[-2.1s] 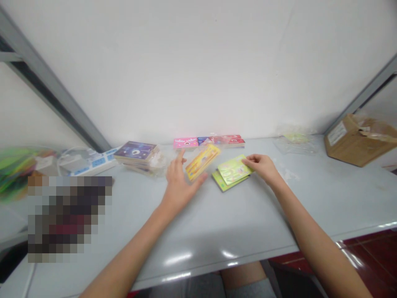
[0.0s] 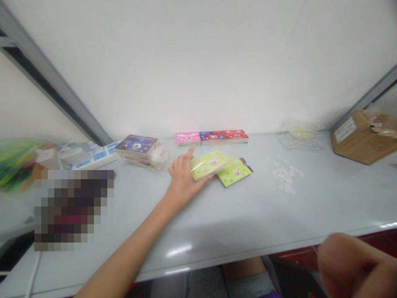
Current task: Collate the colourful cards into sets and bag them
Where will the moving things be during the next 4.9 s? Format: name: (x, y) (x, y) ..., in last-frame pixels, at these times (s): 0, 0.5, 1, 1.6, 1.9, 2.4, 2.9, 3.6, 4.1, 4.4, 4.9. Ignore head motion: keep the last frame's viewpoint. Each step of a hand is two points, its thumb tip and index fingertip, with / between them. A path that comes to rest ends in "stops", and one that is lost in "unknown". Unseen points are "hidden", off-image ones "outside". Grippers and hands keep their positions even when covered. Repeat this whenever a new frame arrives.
clear plastic bag of cards: (210, 164) (209, 164) (208, 163) (206, 162) (207, 162) (212, 169) (216, 173) (216, 176) (210, 167) (210, 168) (212, 172)
lime green card: (234, 173) (234, 173) (234, 173) (234, 171) (252, 151) (239, 158) (230, 169) (216, 175) (210, 167) (210, 168) (211, 172)
red card: hidden hidden hidden hidden (235, 175) (235, 175) (238, 172) (241, 169) (244, 164) (258, 148) (242, 159)

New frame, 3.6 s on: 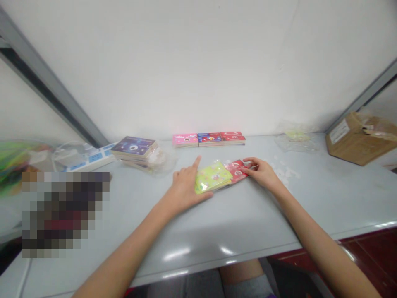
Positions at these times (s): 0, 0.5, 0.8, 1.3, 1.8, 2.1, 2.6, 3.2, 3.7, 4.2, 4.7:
clear plastic bag of cards: (213, 177) (207, 169) (207, 170) (210, 173) (211, 173) (207, 165) (209, 170) (213, 176) (211, 170) (210, 168) (209, 168)
lime green card: (213, 176) (207, 169) (207, 170) (208, 173) hidden hidden hidden hidden hidden hidden hidden
red card: (238, 171) (241, 165) (255, 149) (239, 161) (212, 172) (207, 165) (209, 170) (211, 177) hidden hidden hidden
blue and red card: hidden (236, 175) (236, 175) (236, 175) (236, 175) (235, 172) (249, 154) (239, 163) (212, 171) (210, 169) (209, 169)
left hand: (212, 193)/(200, 157) (207, 186)/(192, 153) (206, 187)/(194, 154) (209, 190)/(199, 154) (211, 189)/(198, 154) (211, 181)/(191, 149) (210, 185)/(196, 150) (213, 193)/(205, 156) (213, 188)/(198, 153) (211, 185)/(195, 152) (209, 184)/(193, 151)
right hand: (242, 169)/(243, 162) (255, 159)/(259, 151) (268, 150)/(272, 145) (255, 155)/(256, 150) (245, 161)/(241, 157) (245, 166)/(248, 159) (264, 150)/(261, 146) (253, 155)/(249, 152) (244, 162)/(242, 158) (245, 169)/(244, 163) (248, 167)/(248, 161)

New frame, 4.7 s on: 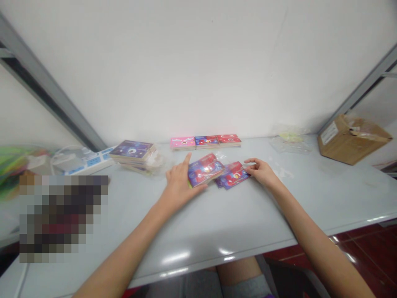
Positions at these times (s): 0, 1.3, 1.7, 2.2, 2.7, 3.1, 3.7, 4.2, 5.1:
clear plastic bag of cards: (206, 170) (210, 177) (209, 175) (205, 172) stops
blue and red card: (205, 170) (210, 176) hidden hidden hidden hidden hidden hidden hidden
blue and red card: (234, 175) (238, 162) (226, 166) (206, 172) (205, 171) (204, 170) (207, 174) (205, 175) (203, 172)
purple card: (220, 182) (220, 182) (220, 182) (220, 182) (234, 171) (238, 167) (236, 163) (233, 164) (230, 161)
left hand: (207, 185)/(191, 154) (208, 193)/(199, 158) (208, 192)/(196, 157) (206, 187)/(191, 155) (205, 184)/(189, 154) (204, 184)/(189, 153) (206, 189)/(194, 155) (206, 191)/(197, 157) (206, 188)/(199, 163)
right hand: (245, 169)/(245, 163) (253, 157)/(254, 153) (245, 161)/(245, 158) (238, 169)/(240, 162) (243, 170)/(245, 171) (249, 162)/(250, 162) (248, 159)/(248, 159) (248, 157)/(248, 156) (245, 159)/(245, 160)

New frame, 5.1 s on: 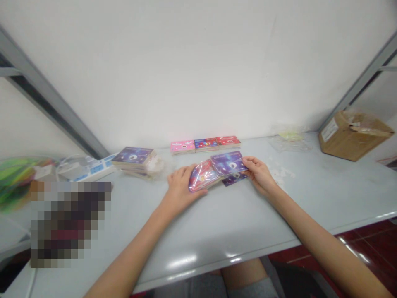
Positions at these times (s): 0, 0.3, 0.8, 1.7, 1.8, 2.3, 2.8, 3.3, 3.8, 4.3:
purple card: (228, 163) (217, 174) (209, 181) (206, 177) (206, 177) (205, 176) (205, 179) (207, 182) (206, 184) hidden
purple card: (234, 178) (234, 178) (234, 178) (235, 178) (235, 178) (247, 164) (234, 169) (236, 170) (234, 169) (220, 175)
right hand: (244, 161)/(244, 161) (237, 168)/(233, 168) (236, 171)/(229, 171) (236, 173)/(238, 167) (234, 175)/(237, 166) (252, 158)/(256, 153) (241, 162)/(242, 156) (243, 161)/(244, 157) (242, 161)/(243, 157) (232, 169)/(225, 160)

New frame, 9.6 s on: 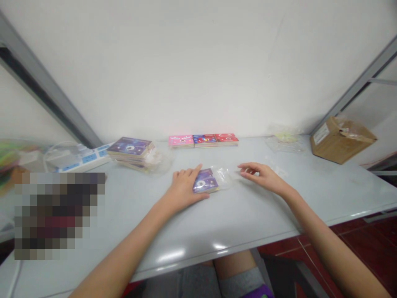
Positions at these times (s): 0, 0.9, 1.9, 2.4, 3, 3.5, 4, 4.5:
right hand: (243, 175)/(239, 169) (240, 171)/(237, 170) (261, 181)/(260, 181) (244, 174)/(239, 169) (272, 184)/(271, 184) (242, 178)/(238, 173) (274, 190)/(271, 186) (274, 187)/(269, 185)

